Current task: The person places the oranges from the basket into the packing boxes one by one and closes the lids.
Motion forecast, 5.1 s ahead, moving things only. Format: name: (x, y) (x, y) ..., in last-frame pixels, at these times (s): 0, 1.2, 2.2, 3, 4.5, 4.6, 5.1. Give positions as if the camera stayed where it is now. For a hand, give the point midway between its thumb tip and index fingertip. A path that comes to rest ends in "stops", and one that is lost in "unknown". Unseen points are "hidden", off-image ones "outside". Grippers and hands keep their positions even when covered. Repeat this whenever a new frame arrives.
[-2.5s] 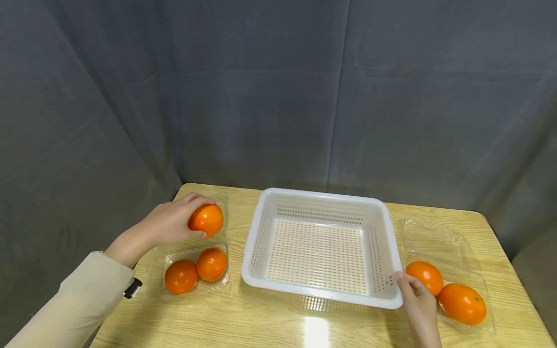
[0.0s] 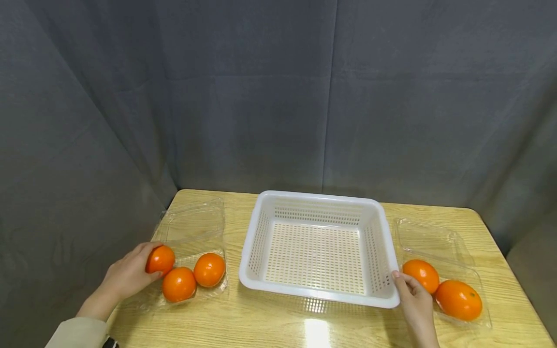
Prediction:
left hand: (172, 254) (178, 254) (178, 256) (177, 254) (188, 260) (197, 260) (218, 254)

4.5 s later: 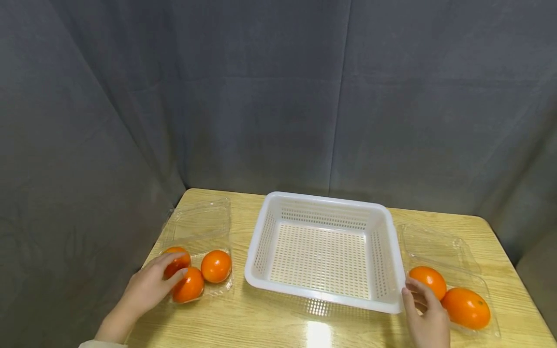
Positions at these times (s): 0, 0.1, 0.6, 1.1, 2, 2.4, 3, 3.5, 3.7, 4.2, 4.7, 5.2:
white plastic basket: (325, 252) (325, 252) (325, 252) (325, 252) (325, 252) (324, 249) (323, 237) (323, 230) stops
left hand: (195, 257) (203, 257) (224, 252) (233, 252) (250, 260) (253, 260) (254, 250) (257, 241) (257, 240) (253, 239) (240, 237) (205, 247)
right hand: (399, 276) (399, 276) (399, 277) (400, 279) (399, 286) (398, 283) (393, 270) (391, 261) (392, 260) (395, 258) (392, 258) (350, 258)

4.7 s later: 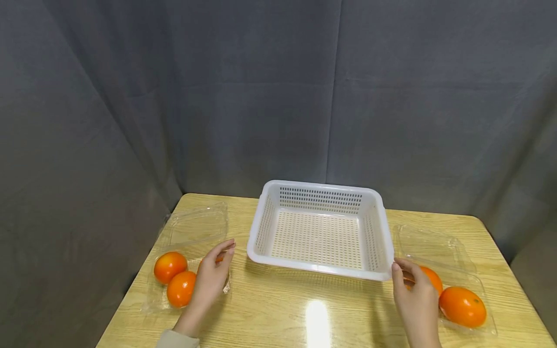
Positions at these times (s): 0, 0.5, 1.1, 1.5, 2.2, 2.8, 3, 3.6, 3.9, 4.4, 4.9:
clear plastic clamshell box: (191, 259) (191, 259) (191, 259) (191, 259) (191, 259) (191, 259) (193, 261) (201, 271) stops
left hand: (238, 240) (203, 250) (164, 269) (153, 273) (148, 280) (157, 284) (159, 286) (168, 300) (167, 293) (159, 269) (162, 253)
right hand: (389, 256) (347, 257) (299, 263) (276, 268) (246, 281) (235, 282) (235, 284) (247, 291) stops

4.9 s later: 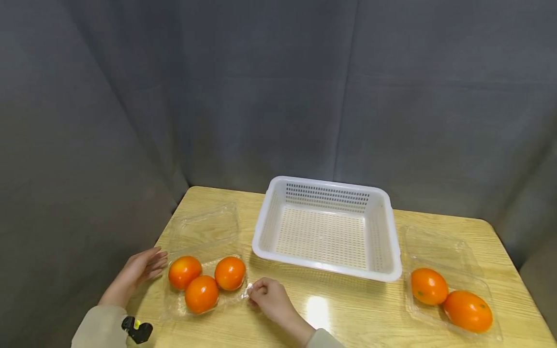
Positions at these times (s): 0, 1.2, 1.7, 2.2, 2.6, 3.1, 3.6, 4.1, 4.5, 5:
clear plastic clamshell box: (206, 264) (206, 262) (204, 258) (204, 261) (203, 267) (204, 276) stops
left hand: (168, 245) (175, 239) (167, 228) (166, 226) (163, 231) (171, 248) (175, 253) (175, 253) (174, 256) (164, 267)

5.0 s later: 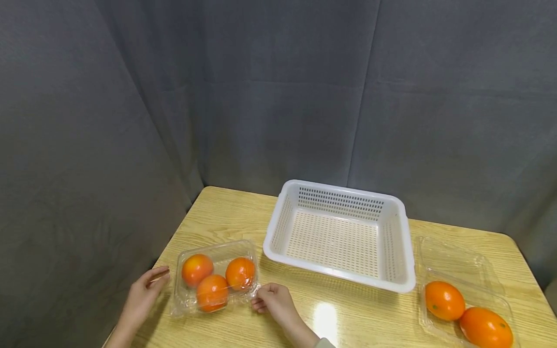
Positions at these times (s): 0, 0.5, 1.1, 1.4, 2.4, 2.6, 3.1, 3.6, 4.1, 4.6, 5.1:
left hand: (177, 264) (176, 282) (186, 291) (186, 294) (188, 304) (188, 304) (189, 300) (177, 286) (185, 269) (213, 259) (240, 258)
right hand: (259, 288) (258, 289) (258, 288) (258, 288) (259, 286) (259, 286) (258, 288) (262, 285) (274, 285) (296, 285) (320, 287)

